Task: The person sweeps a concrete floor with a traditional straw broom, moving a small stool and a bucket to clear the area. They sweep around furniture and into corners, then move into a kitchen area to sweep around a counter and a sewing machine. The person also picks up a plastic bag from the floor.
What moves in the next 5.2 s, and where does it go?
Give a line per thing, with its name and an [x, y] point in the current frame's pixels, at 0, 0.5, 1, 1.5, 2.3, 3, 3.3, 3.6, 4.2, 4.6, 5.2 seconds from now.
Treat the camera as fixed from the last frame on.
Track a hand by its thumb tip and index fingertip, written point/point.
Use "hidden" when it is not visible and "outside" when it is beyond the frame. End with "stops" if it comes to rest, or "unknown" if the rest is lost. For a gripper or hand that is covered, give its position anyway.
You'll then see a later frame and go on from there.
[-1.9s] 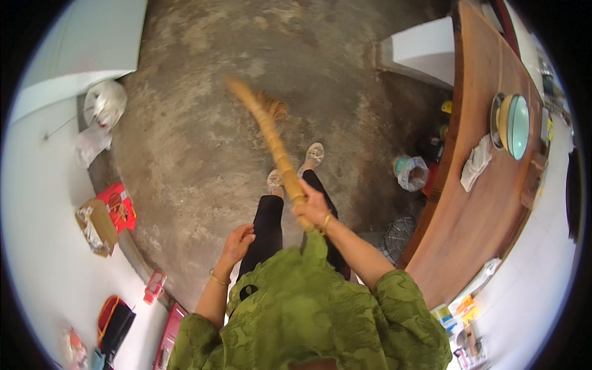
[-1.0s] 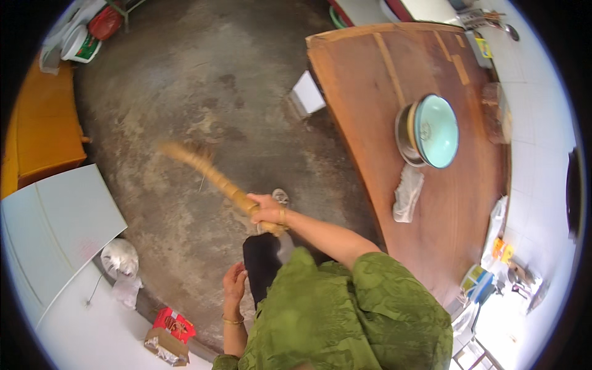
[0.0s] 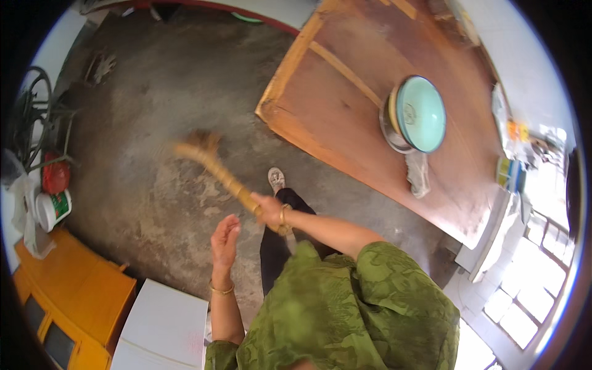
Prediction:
straw broom: [222, 174] [211, 151] [204, 86] [209, 38] [170, 33] [125, 95] [130, 33] [124, 40] [97, 20] [114, 25] [97, 16]
left hand: [236, 229]/[234, 218] [226, 243]/[223, 234] [150, 205]/[151, 198] [131, 161]/[133, 156] [141, 138]/[142, 135] [138, 137]/[139, 135] [123, 131]/[125, 130] [100, 119]/[102, 118] [96, 85]/[99, 87] [95, 65]/[98, 68] [104, 77]/[105, 79]
right hand: [257, 220]/[252, 193] [231, 200]/[234, 175] [197, 123]/[205, 118] [219, 54]/[224, 55] [194, 46]/[200, 33] [154, 94]/[153, 87] [144, 45]/[147, 36] [131, 47]/[140, 41] [108, 23]/[109, 16] [126, 13]/[129, 12] outside

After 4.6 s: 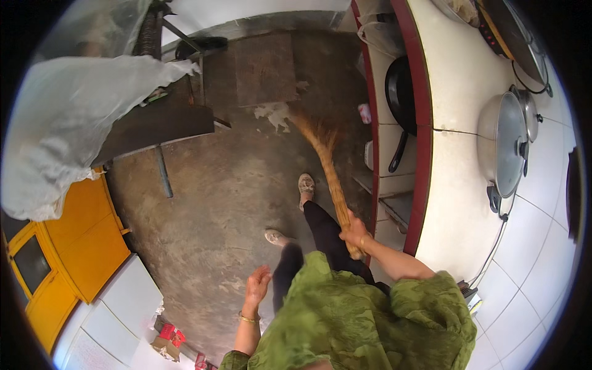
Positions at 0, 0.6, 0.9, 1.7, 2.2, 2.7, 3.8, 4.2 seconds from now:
straw broom: [330, 174] [338, 188] [332, 143] [275, 195] [272, 155] [303, 181] [342, 164] [306, 177]
small wooden stool: [265, 69] [265, 69] [265, 69] [265, 69] [265, 69] [265, 69] [269, 67] [306, 66]
left hand: [269, 275]/[267, 267] [264, 290]/[262, 281] [260, 292]/[258, 284] [256, 289]/[254, 281] [262, 265]/[260, 255] [266, 246]/[265, 238] [263, 95]/[264, 93] [305, 96]/[303, 95]
right hand: [343, 234]/[349, 207] [360, 268]/[371, 240] [347, 219]/[357, 188] [320, 257]/[320, 230] [302, 205]/[303, 178] [351, 238]/[345, 213] [342, 265]/[354, 248] [342, 261]/[346, 246]

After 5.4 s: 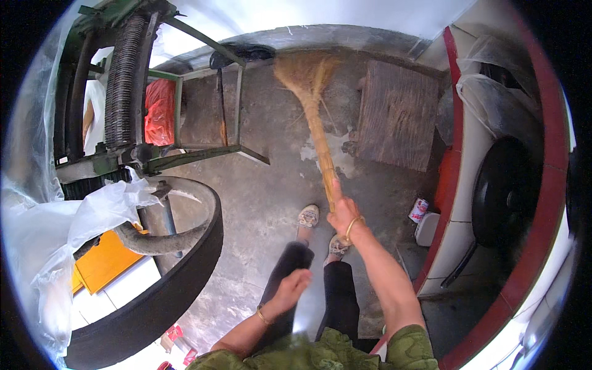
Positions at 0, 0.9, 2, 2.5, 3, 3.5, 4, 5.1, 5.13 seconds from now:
straw broom: [314, 122] [278, 137] [290, 142] [334, 131] [323, 226] [300, 272] [317, 293] [229, 185] [230, 182]
left hand: [308, 281]/[310, 274] [290, 294]/[291, 286] [283, 285]/[284, 277] [286, 291]/[288, 283] [280, 302]/[282, 292] [272, 332]/[272, 322] [228, 339]/[229, 332] [257, 347]/[257, 343] [255, 345]/[255, 342]
right hand: [335, 211]/[341, 177] [327, 219]/[320, 187] [320, 221]/[322, 193] [348, 230]/[357, 196] [364, 320]/[367, 289] [332, 335]/[337, 304] [301, 335]/[321, 317] [252, 244]/[253, 225] [251, 237]/[253, 218]

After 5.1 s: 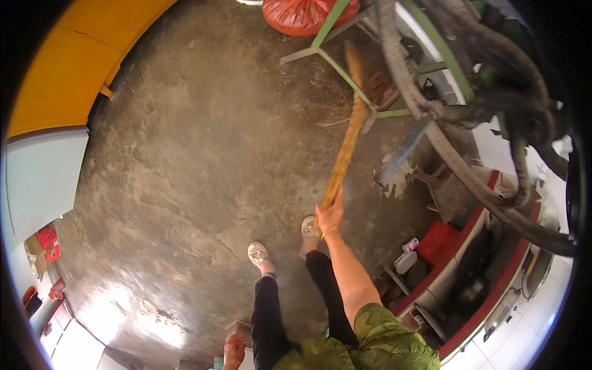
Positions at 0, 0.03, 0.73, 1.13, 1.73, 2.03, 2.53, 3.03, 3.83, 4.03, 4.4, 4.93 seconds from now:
straw broom: [352, 134] [354, 132] [335, 136] [274, 232] [229, 285] [144, 288] [235, 156] [122, 114] [114, 55] outside [142, 22] [66, 135]
left hand: [243, 339]/[242, 334] [243, 337]/[241, 332] [271, 282]/[268, 270] [265, 296]/[257, 276] [223, 347]/[204, 332] [180, 348]/[158, 334] [182, 252]/[188, 237] [149, 162]/[155, 148] [116, 69]/[133, 72] [130, 19]/[152, 28] [104, 106]/[119, 104] [78, 133]/[91, 125]
right hand: [322, 206]/[342, 188] [322, 197]/[343, 180] [317, 210]/[332, 185] [336, 328]/[339, 291] [259, 347]/[261, 321] [206, 342]/[198, 305] [226, 217]/[232, 212] [161, 195]/[173, 151] [121, 92]/[143, 73] [157, 20]/[166, 13] [132, 52]/[145, 37] [71, 129]/[83, 121]

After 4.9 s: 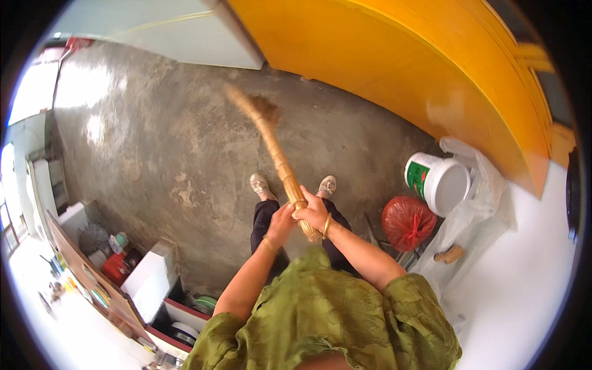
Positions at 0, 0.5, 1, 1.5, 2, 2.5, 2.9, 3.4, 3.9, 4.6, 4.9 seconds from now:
straw broom: [275, 151] [217, 129] [197, 155] [135, 157] [157, 113] [98, 135] [151, 188] [166, 169] [101, 138] [186, 216] [130, 200]
left hand: [291, 208]/[296, 203] [215, 158]/[219, 149] [208, 190]/[211, 175] [146, 168]/[150, 161] [170, 130]/[171, 124] [112, 126]/[114, 126] [158, 151]/[165, 153] [164, 144]/[168, 135] [146, 144]/[151, 144] [179, 205]/[180, 203] [145, 192]/[151, 188]
right hand: [294, 213]/[296, 189] [210, 168]/[215, 156] [200, 204]/[204, 193] [143, 179]/[144, 175] [151, 141]/[155, 139] [109, 134]/[112, 133] [148, 155]/[157, 160] [160, 143]/[167, 143] [108, 124]/[109, 120] [177, 197]/[188, 195] [124, 181]/[128, 180]

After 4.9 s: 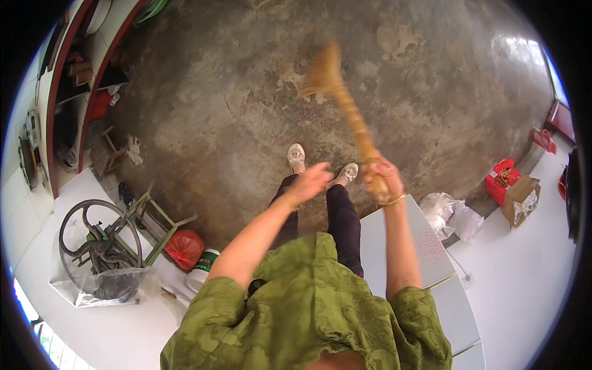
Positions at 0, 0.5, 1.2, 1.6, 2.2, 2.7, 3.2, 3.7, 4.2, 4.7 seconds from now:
straw broom: [350, 113] [252, 123] [322, 72] [292, 53] [440, 37] outside outside [457, 12] outside hidden
left hand: [326, 175]/[326, 165] [291, 180]/[294, 172] [349, 122]/[342, 121] [318, 115]/[309, 110] [427, 74]/[417, 60] outside [447, 16]/[443, 10] [468, 49]/[461, 46] outside outside
right hand: [369, 165]/[366, 154] [283, 197]/[284, 174] [331, 133]/[330, 129] [306, 134]/[306, 118] [419, 60]/[419, 60] outside [441, 3]/[443, 5] [472, 41]/[468, 40] outside outside

